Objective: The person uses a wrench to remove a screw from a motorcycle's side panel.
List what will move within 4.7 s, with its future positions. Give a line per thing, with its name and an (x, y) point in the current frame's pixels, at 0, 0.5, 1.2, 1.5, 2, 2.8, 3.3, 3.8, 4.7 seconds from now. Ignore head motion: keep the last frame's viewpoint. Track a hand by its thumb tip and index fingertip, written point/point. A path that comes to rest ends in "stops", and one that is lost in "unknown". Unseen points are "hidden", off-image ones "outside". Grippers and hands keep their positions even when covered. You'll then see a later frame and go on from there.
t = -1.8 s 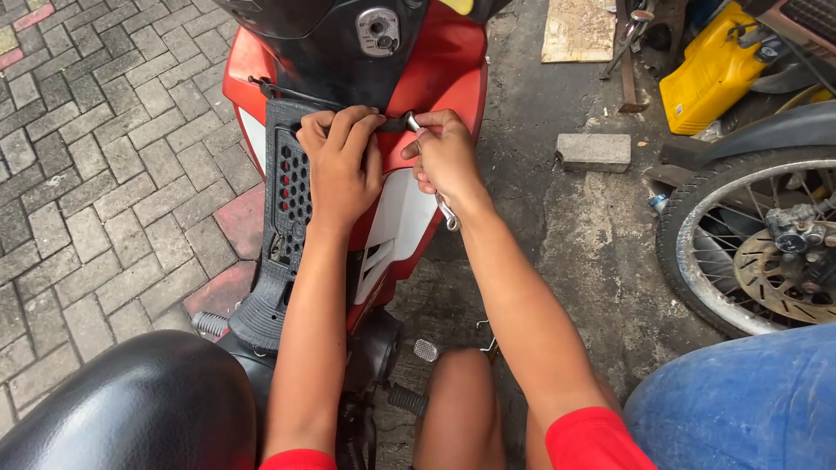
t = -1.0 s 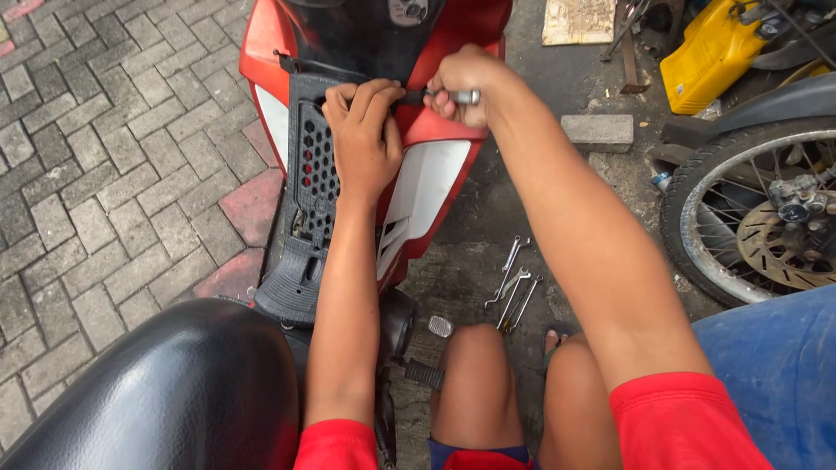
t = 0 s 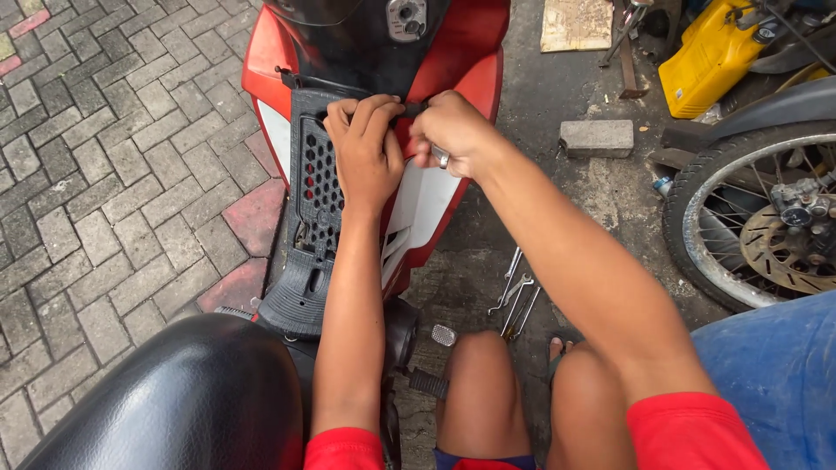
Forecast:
silver offset ring wrench: (435, 141) (461, 111) (557, 185) (563, 122) (534, 108) (486, 65) (457, 60) (466, 72) (456, 125)
left hand: (385, 110)/(407, 111) (354, 123)/(361, 98) (493, 164)/(510, 135) (506, 162)/(514, 145) (499, 155)/(506, 139) (388, 118)/(378, 78) (388, 119)/(379, 79) (389, 120)/(381, 78) (529, 48)/(520, 76)
right hand: (417, 128)/(412, 121) (431, 187)/(438, 114) (641, 117)/(525, 152) (617, 122)/(599, 108) (503, 135)/(503, 138) (461, 84)/(465, 88) (441, 80)/(447, 81) (446, 85)/(451, 95) (447, 77)/(440, 77)

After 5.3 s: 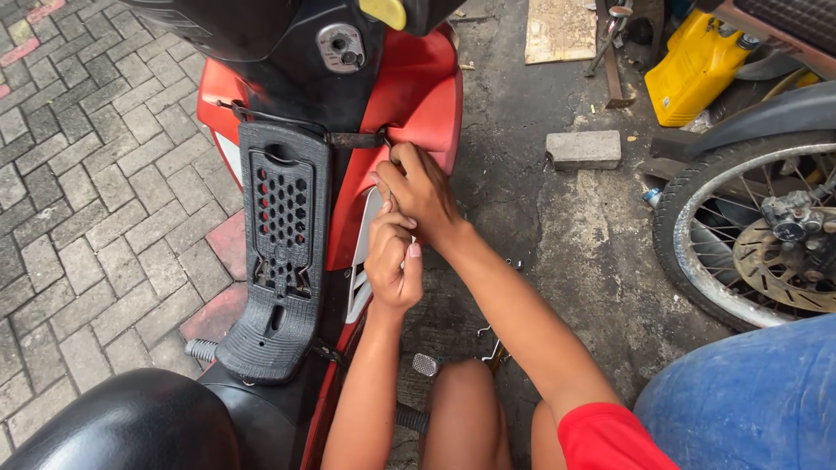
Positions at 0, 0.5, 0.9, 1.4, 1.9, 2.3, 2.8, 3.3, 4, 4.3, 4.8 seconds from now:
silver offset ring wrench: (395, 196) (445, 130) (421, 88) (407, 92) (399, 113) (409, 116) (387, 200) (448, 111) (398, 86) (389, 97) (393, 104)
left hand: (416, 242)/(415, 256) (355, 162)/(364, 167) (339, 138)/(340, 117) (353, 140)/(349, 125) (343, 138)/(351, 123) (432, 130)/(432, 63) (412, 258)/(429, 268) (324, 154)/(308, 130) (305, 141)/(284, 111) (306, 140)/(284, 112) (298, 132)/(291, 111)
right hand: (373, 170)/(387, 176) (425, 125)/(426, 135) (400, 96)/(400, 116) (386, 104)/(389, 120) (378, 117)/(383, 135) (382, 136)/(388, 139) (379, 187)/(385, 195) (431, 107)/(420, 125) (380, 95)/(382, 114) (374, 106)/(376, 121) (376, 110)/(378, 129)

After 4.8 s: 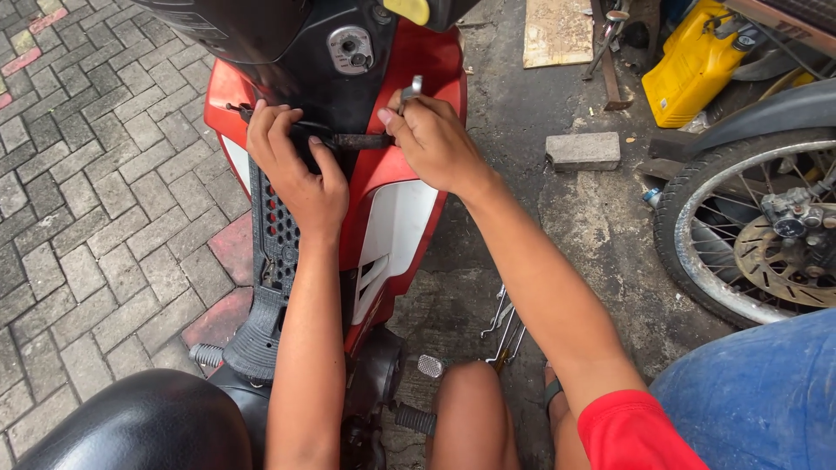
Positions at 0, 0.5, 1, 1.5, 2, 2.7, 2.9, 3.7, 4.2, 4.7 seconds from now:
silver offset ring wrench: (404, 106) (394, 165) (389, 192) (427, 160) (441, 118) (402, 100) (425, 103) (401, 87) (407, 84) (398, 80)
left hand: (308, 134)/(302, 112) (305, 136)/(299, 110) (302, 136)/(297, 109) (302, 137)/(299, 107) (316, 146)/(300, 113) stops
right hand: (387, 112)/(388, 131) (376, 155)/(383, 162) (361, 196)/(373, 173) (414, 158)/(409, 158) (433, 122)/(444, 111) (396, 107)/(399, 99) (420, 113)/(419, 99) (398, 98)/(395, 88) (405, 93)/(399, 80) (395, 89)/(392, 75)

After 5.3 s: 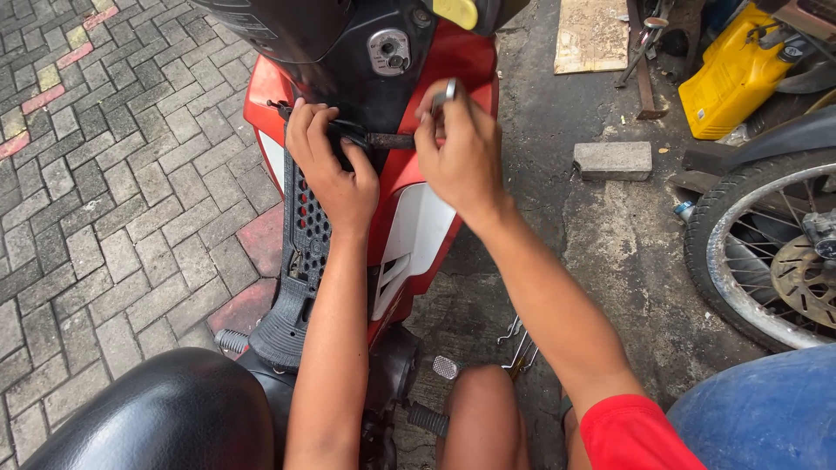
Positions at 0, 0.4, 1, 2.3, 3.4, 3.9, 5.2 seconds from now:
silver offset ring wrench: (438, 111) (421, 183) (428, 188) (451, 103) (464, 102) (433, 88) (442, 147)
right hand: (428, 118)/(426, 109) (397, 195)/(409, 195) (409, 220)/(410, 212) (451, 81)/(439, 88) (472, 74)/(465, 82) (420, 66)/(415, 75) (435, 141)/(429, 146)

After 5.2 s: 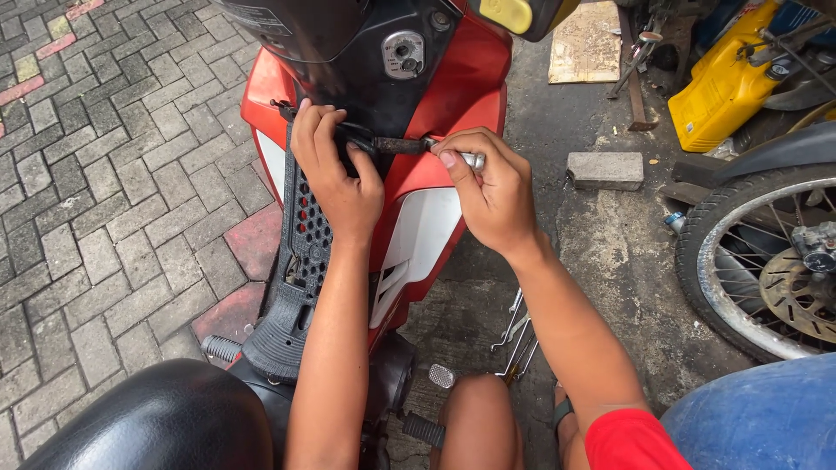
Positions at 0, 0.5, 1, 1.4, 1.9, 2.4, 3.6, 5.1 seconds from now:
silver offset ring wrench: (455, 154) (437, 178) (432, 199) (453, 184) (494, 141) (472, 134) (421, 165) (453, 135)
right hand: (447, 148)/(440, 153) (416, 177)/(415, 178) (414, 232)/(417, 229) (447, 214)/(444, 209) (512, 126)/(495, 134) (489, 116)/(475, 123) (404, 164)/(412, 159) (453, 120)/(441, 129)

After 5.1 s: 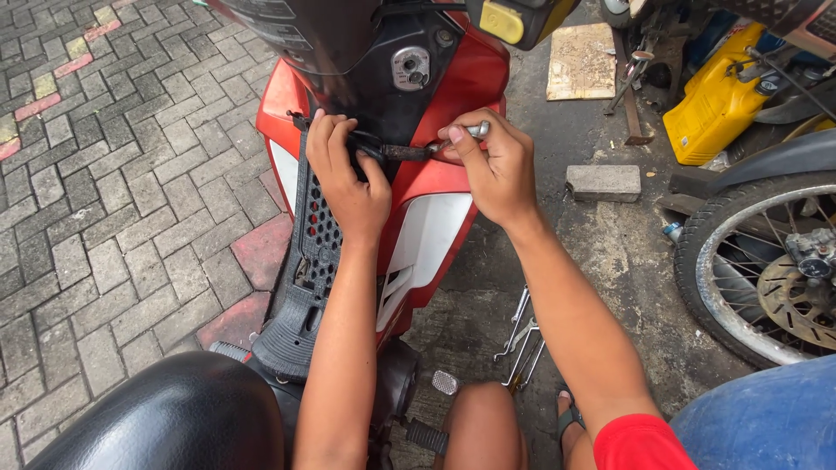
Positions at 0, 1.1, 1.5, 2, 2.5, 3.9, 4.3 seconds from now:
silver offset ring wrench: (457, 138) (441, 197) (481, 156) (458, 113) (451, 142) (454, 125) (449, 134)
right hand: (457, 124)/(446, 133) (422, 227)/(423, 217) (500, 139)/(478, 151) (457, 89)/(443, 101) (447, 125)/(437, 147) (451, 101)/(431, 127) (447, 117)/(430, 140)

